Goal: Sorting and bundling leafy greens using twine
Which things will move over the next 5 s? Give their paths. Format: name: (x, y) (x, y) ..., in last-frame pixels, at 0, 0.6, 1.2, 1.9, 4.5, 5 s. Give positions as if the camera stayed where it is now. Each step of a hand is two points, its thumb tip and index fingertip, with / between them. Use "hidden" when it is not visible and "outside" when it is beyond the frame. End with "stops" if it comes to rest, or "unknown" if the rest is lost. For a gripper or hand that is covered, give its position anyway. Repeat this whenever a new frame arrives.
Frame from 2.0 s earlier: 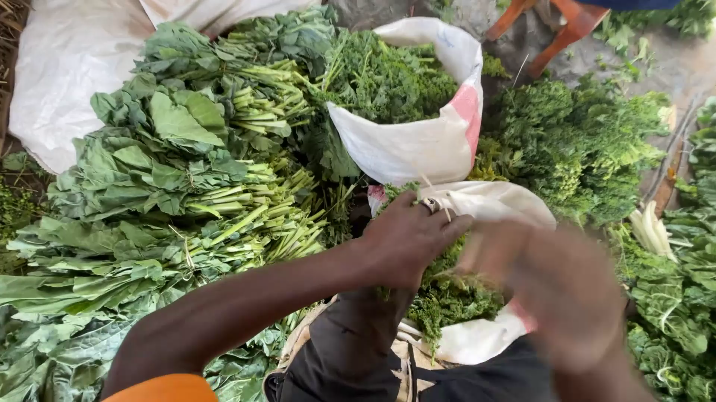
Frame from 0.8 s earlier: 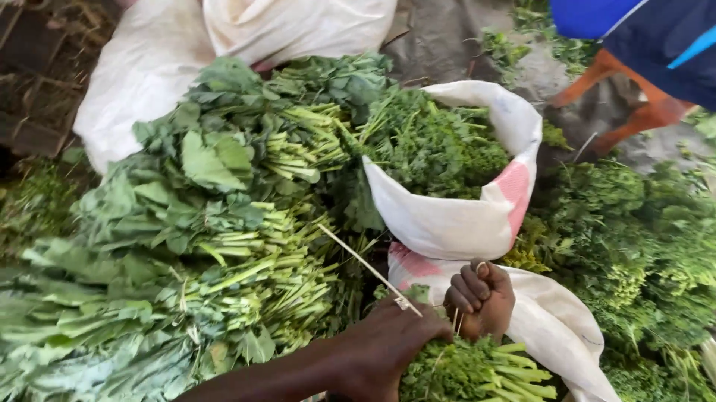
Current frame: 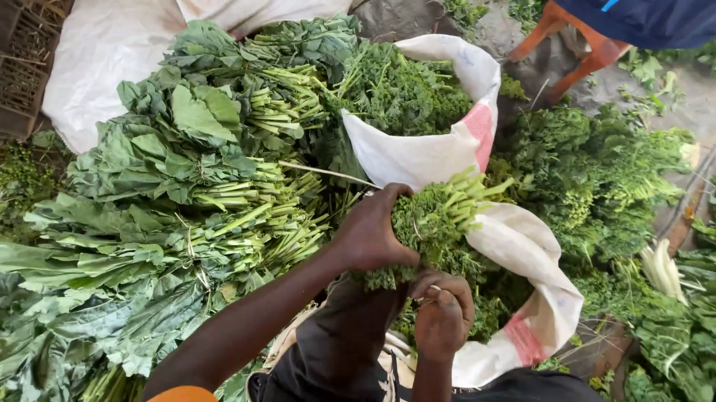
bunch of curly kale: (431, 223) (445, 250) (422, 266) (454, 265) hidden (488, 295)
piece of pale twine: (341, 176) (417, 199) (408, 202) (454, 218) hidden (478, 279)
left hand: (413, 261)/(407, 192) (424, 289)/(436, 212) (415, 246)/(446, 233) (455, 252)/(456, 168) unknown
right hand: (443, 296)/(436, 294) (434, 301)/(421, 298) (439, 267)/(424, 272) (460, 268)/(448, 275) unknown

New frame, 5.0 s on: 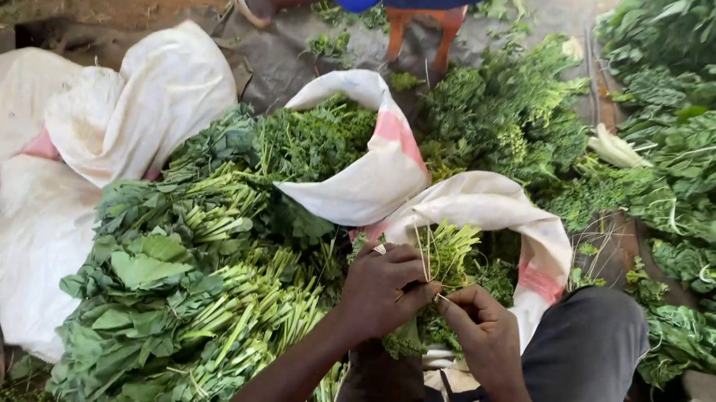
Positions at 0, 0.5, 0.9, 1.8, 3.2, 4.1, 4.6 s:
bunch of curly kale: (434, 274) (425, 280) (414, 277) (421, 287) (433, 285) (430, 289) (433, 277)
piece of pale twine: (426, 262) (412, 268) (404, 253) (454, 321) (487, 299) (466, 274) (441, 292)
left hand: (436, 291)/(426, 286) (414, 277)/(404, 273) (409, 268)/(393, 274) (421, 270)/(411, 265) (433, 278)/(428, 275) (428, 284)/(420, 281) (429, 290)/(428, 284)
right hand: (445, 309)/(444, 314) (433, 333)/(436, 345) (432, 326)/(433, 339) (434, 303)/(433, 266) (466, 287)/(462, 290) (455, 283)/(457, 278) (433, 315)/(440, 288)

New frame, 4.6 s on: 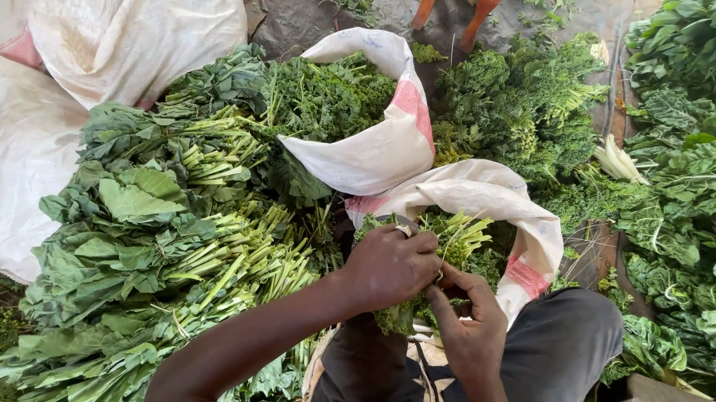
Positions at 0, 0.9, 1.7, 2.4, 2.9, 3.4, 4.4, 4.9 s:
bunch of curly kale: (436, 259) (434, 257) (423, 261) (415, 305) hidden hidden hidden hidden
piece of pale twine: (441, 275) (446, 290) (436, 301) hidden hidden hidden hidden hidden
left hand: (431, 271)/(429, 265) (435, 280)/(437, 277) (412, 264)/(409, 255) (391, 301)/(397, 246) (445, 322)/(450, 299) (420, 283)/(414, 265) (424, 266)/(414, 260) (425, 267)/(422, 259)
right hand: (429, 296)/(440, 270) (457, 299)/(444, 291) (435, 312)/(439, 300) (469, 297)/(445, 287) (544, 181)/(538, 168) (438, 228)/(443, 228) (445, 246)/(453, 234) (468, 248)/(480, 261)

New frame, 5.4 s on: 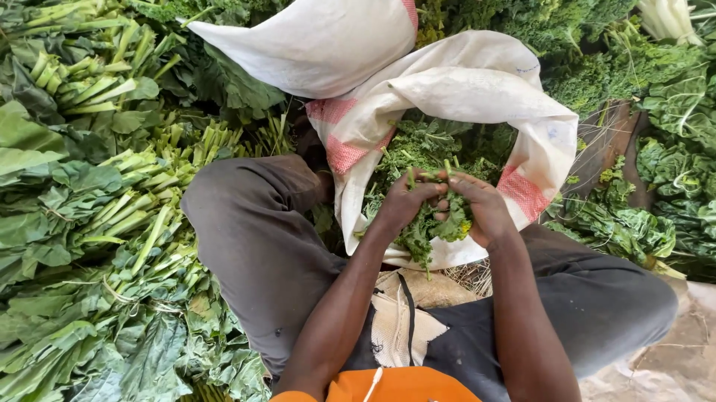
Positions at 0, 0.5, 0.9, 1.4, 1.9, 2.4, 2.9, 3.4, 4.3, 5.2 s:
handful of curly kale stems: (431, 212) (388, 188) (360, 180) (416, 207) (366, 183) (372, 192) (387, 188) (388, 182) (411, 196) (433, 209)
left hand: (441, 183)/(438, 183) (393, 161)/(395, 168) (375, 157)/(371, 151) (422, 189)/(424, 185) (371, 164)/(364, 162) (376, 184)/(375, 177) (395, 170)/(382, 169) (400, 163)/(381, 158) (419, 168)/(419, 155) (455, 180)/(453, 146)
right hand: (452, 178)/(444, 173) (520, 171)/(520, 158) (416, 206)/(423, 195) (435, 181)/(432, 165) (399, 181)/(398, 164) (423, 181)/(425, 164) (430, 200)/(419, 193) (410, 193)/(416, 187) (440, 190)/(450, 181) (442, 185)/(456, 149)

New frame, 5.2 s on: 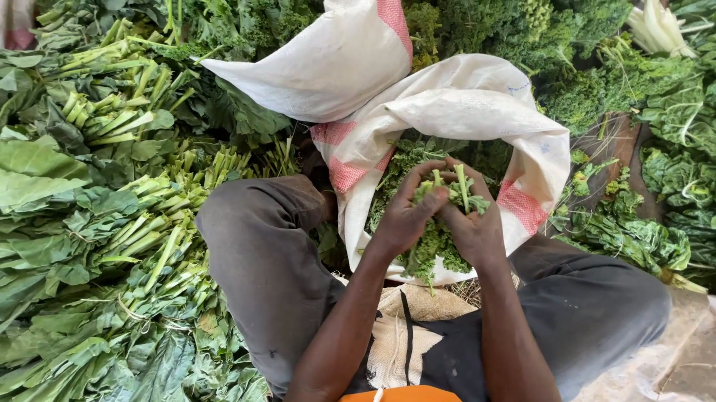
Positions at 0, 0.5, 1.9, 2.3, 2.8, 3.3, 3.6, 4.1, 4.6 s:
handful of curly kale stems: (431, 218) (435, 221) (406, 215) (436, 218) (412, 195) (400, 196) (396, 188) (384, 197) (360, 195)
left hand: (450, 189)/(447, 158) (455, 236)/(457, 196) (425, 197)/(439, 178) (465, 247)/(444, 172) (421, 180)/(410, 182) (372, 165)/(408, 176) (428, 178)/(416, 182) (417, 207)/(394, 185) (386, 188)/(369, 188)
right hand: (438, 195)/(451, 161) (481, 188)/(496, 169) (472, 211)/(470, 192) (438, 217)/(426, 198) (417, 215)/(435, 180) (435, 227)/(426, 210) (416, 233)/(428, 211) (385, 229)/(391, 211) (477, 187)/(490, 182)

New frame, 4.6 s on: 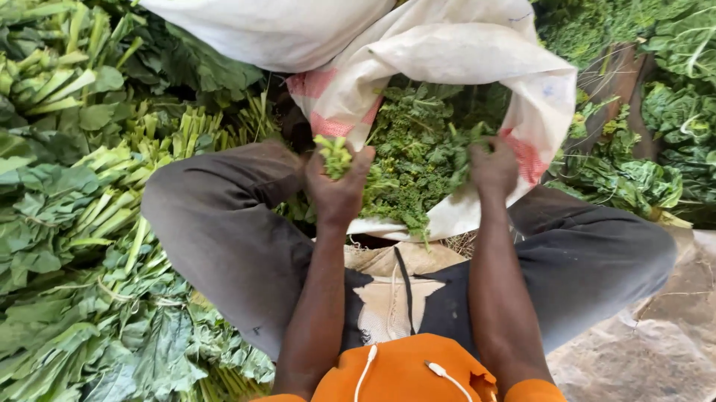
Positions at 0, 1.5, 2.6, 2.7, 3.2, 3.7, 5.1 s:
handful of curly kale stems: (341, 162) (378, 163) (387, 164) (387, 162) (390, 161) (406, 166) (282, 159)
left hand: (370, 152)/(351, 153) (380, 146)/(356, 142) (383, 147)/(371, 143) (385, 146)/(377, 139) (385, 151)/(384, 144) (418, 167)/(405, 148) (326, 146)/(307, 147)
right hand: (467, 146)/(481, 139) (447, 104)/(437, 93) (419, 119)/(429, 115) (427, 130)/(433, 123) (433, 132)/(434, 119) (394, 130)/(415, 114) (393, 120)/(395, 107)

